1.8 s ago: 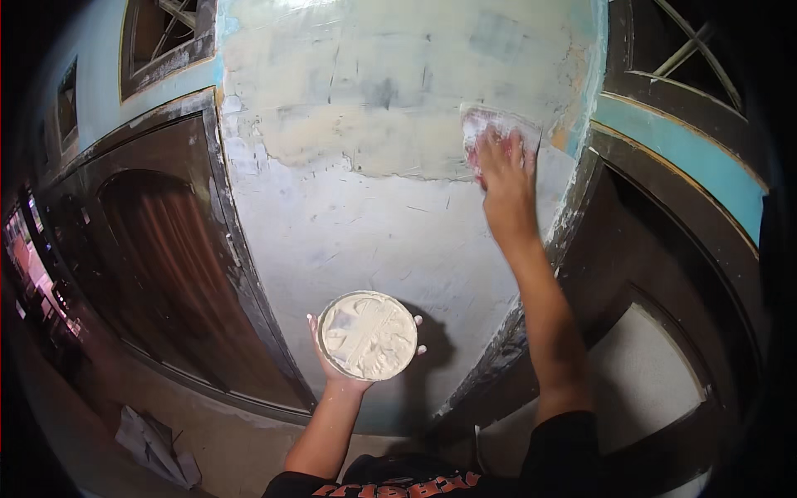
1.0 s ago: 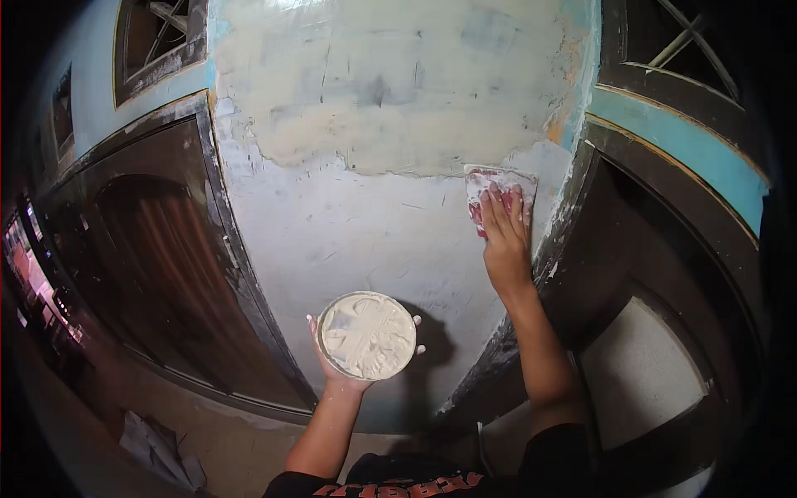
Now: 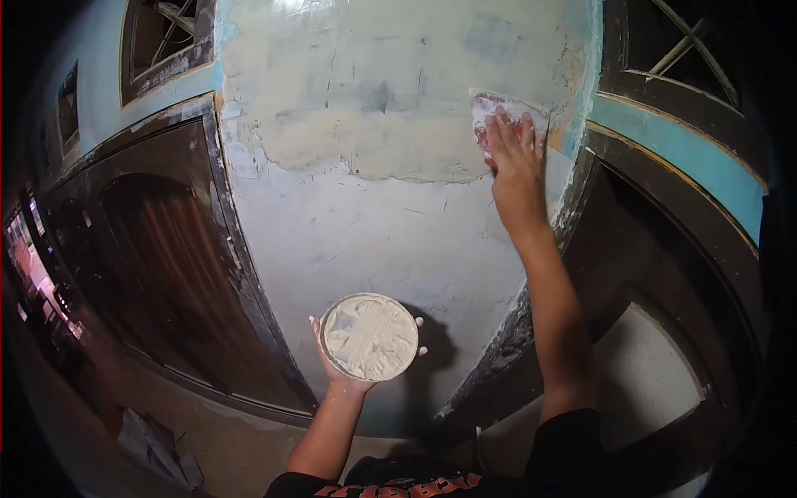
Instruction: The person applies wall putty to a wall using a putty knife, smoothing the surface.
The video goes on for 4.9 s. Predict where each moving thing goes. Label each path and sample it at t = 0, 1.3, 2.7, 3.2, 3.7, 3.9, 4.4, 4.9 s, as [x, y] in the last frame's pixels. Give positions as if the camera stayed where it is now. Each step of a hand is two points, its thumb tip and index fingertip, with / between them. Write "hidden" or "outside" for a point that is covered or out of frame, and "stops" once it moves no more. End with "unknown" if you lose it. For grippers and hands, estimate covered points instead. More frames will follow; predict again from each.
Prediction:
round tub of wall putty: [370, 337] hidden hidden [345, 313] [341, 314] [337, 312] [327, 326] [325, 325]
flat red putty scraper: [508, 127] [526, 152] [367, 320] [368, 319] [368, 313] [361, 293] [378, 112] [365, 148]
right hand: [507, 162]/[493, 122] [524, 179]/[514, 144] [407, 344]/[362, 330] [408, 339]/[364, 328] [409, 333]/[363, 320] [401, 301]/[365, 277] [375, 148]/[355, 111] [366, 182]/[342, 148]

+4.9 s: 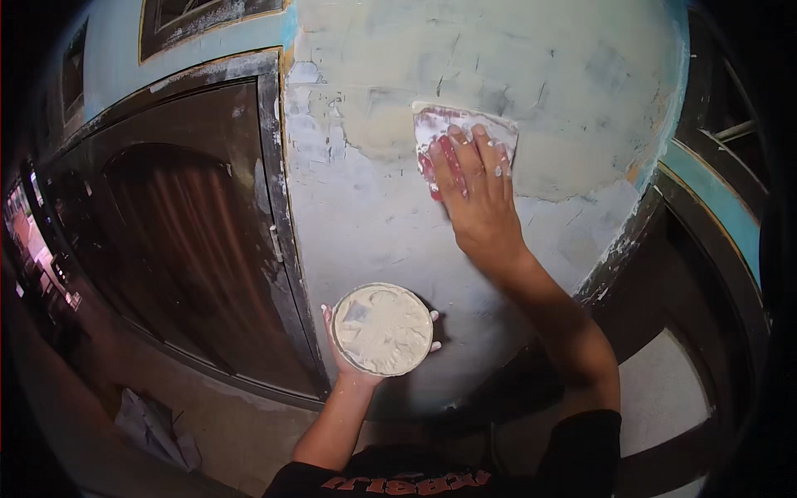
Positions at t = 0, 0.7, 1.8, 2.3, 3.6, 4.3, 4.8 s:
flat red putty scraper: [463, 147] [474, 112] [504, 137] [484, 103] [470, 182] [501, 205] [516, 189]
right hand: [456, 184]/[439, 143] [460, 151]/[443, 108] [492, 174]/[484, 130] [476, 148]/[461, 99] [461, 210]/[446, 170] [497, 228]/[482, 193] [508, 217]/[498, 179]

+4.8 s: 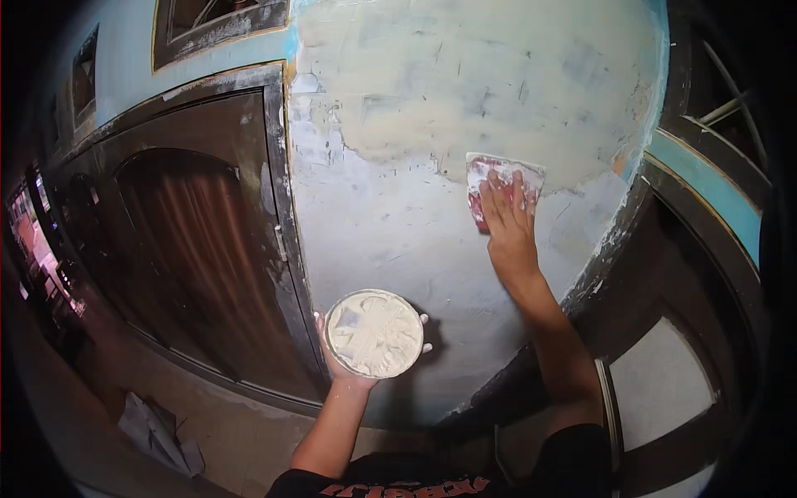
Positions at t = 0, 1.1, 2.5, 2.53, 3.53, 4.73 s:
round tub of wall putty: [374, 334] [372, 334] [394, 333] [398, 334] [426, 327] [415, 329]
flat red putty scraper: [503, 189] [493, 205] [584, 163] [590, 156] [554, 250] [451, 342]
left hand: [319, 311]/[388, 291] [317, 311]/[386, 290] [337, 306]/[408, 292] [341, 306]/[412, 293] [371, 299]/[441, 284] [361, 305]/[418, 288]
right hand: [498, 217]/[485, 180] [496, 230]/[480, 193] [564, 209]/[565, 171] [571, 194]/[571, 156] [553, 276]/[543, 250] [486, 363]/[450, 354]

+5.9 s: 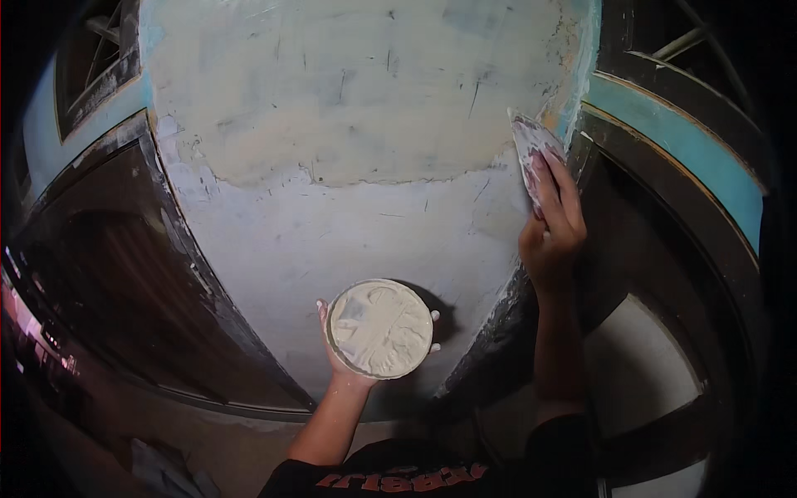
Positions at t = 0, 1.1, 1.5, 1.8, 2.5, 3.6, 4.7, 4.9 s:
flat red putty scraper: [537, 159] [523, 164] [532, 166] [510, 186] [500, 204] [496, 206] [498, 202] [523, 165]
right hand: [543, 198]/[534, 159] [512, 193]/[505, 163] [518, 197]/[511, 164] [499, 210]/[490, 177] [495, 228]/[487, 199] [496, 227]/[486, 200] [496, 222]/[488, 192] [516, 195]/[510, 164]

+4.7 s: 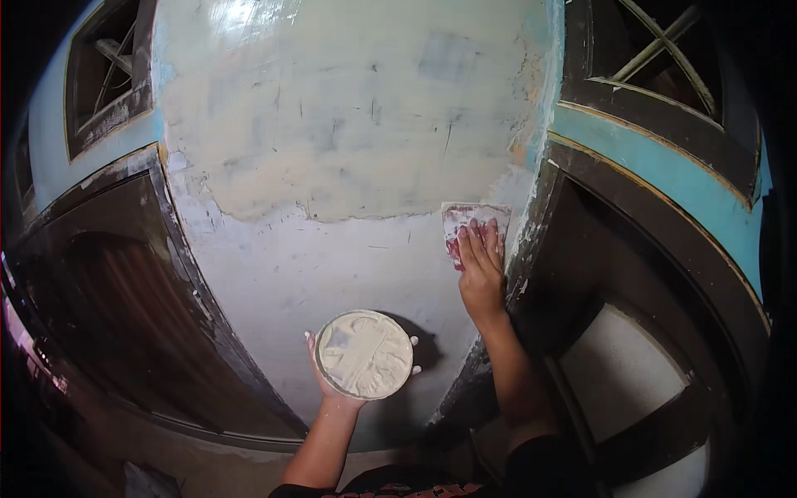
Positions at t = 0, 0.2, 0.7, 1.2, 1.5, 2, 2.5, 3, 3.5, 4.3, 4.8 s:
round tub of wall putty: [366, 356] [367, 356] [360, 359] [351, 361] [354, 361] [350, 363] [347, 369] [343, 367] [356, 358] [358, 361] [365, 377]
flat red putty scraper: [474, 233] [494, 196] [467, 231] [452, 240] [473, 188] [430, 295] [373, 372] [375, 355] [397, 328] [400, 296] [392, 302]
right hand: [474, 251]/[464, 224] [490, 225]/[482, 196] [475, 252]/[463, 222] [454, 259]/[440, 233] [470, 218]/[458, 188] [441, 312]/[432, 296] [409, 381]/[374, 379] [397, 374]/[373, 368] [403, 345]/[402, 332] [402, 311]/[405, 294] [399, 318]/[397, 299]

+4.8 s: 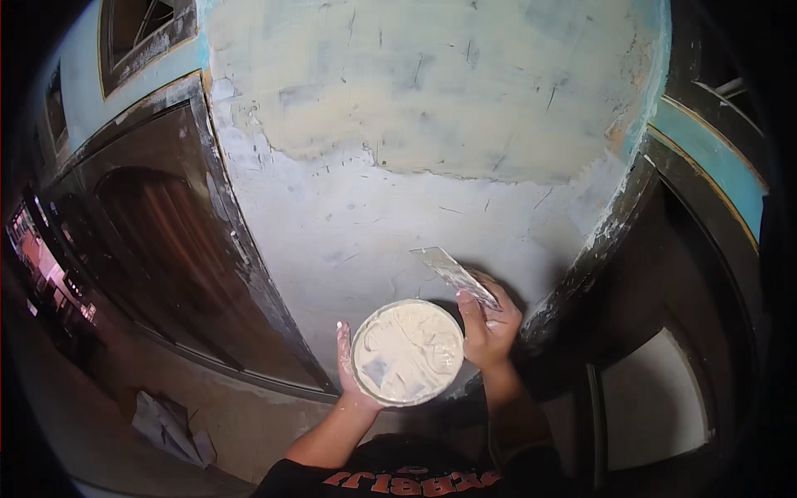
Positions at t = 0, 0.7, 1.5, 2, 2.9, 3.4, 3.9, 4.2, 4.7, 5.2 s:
round tub of wall putty: [407, 352] [404, 339] [385, 320] [386, 317] [377, 317] [367, 318] [364, 309] stops
flat red putty scraper: [456, 276] [477, 273] [400, 302] [392, 309] [388, 300] [361, 279] [347, 299] [343, 302] [368, 317] [374, 323]
left hand: [337, 322]/[399, 308] [336, 323]/[390, 297] [306, 340]/[361, 285] [308, 336]/[356, 286] [304, 342]/[347, 283] [304, 338]/[346, 278] [294, 325]/[333, 270] [285, 326]/[320, 273] unknown
right hand: [460, 295]/[462, 273] [477, 293]/[481, 276] [409, 332]/[389, 304] [394, 343]/[381, 316] [390, 332]/[379, 304] [382, 296]/[381, 283] [381, 315]/[361, 297] [369, 324]/[350, 304] [382, 347]/[359, 323] [387, 354]/[366, 330]

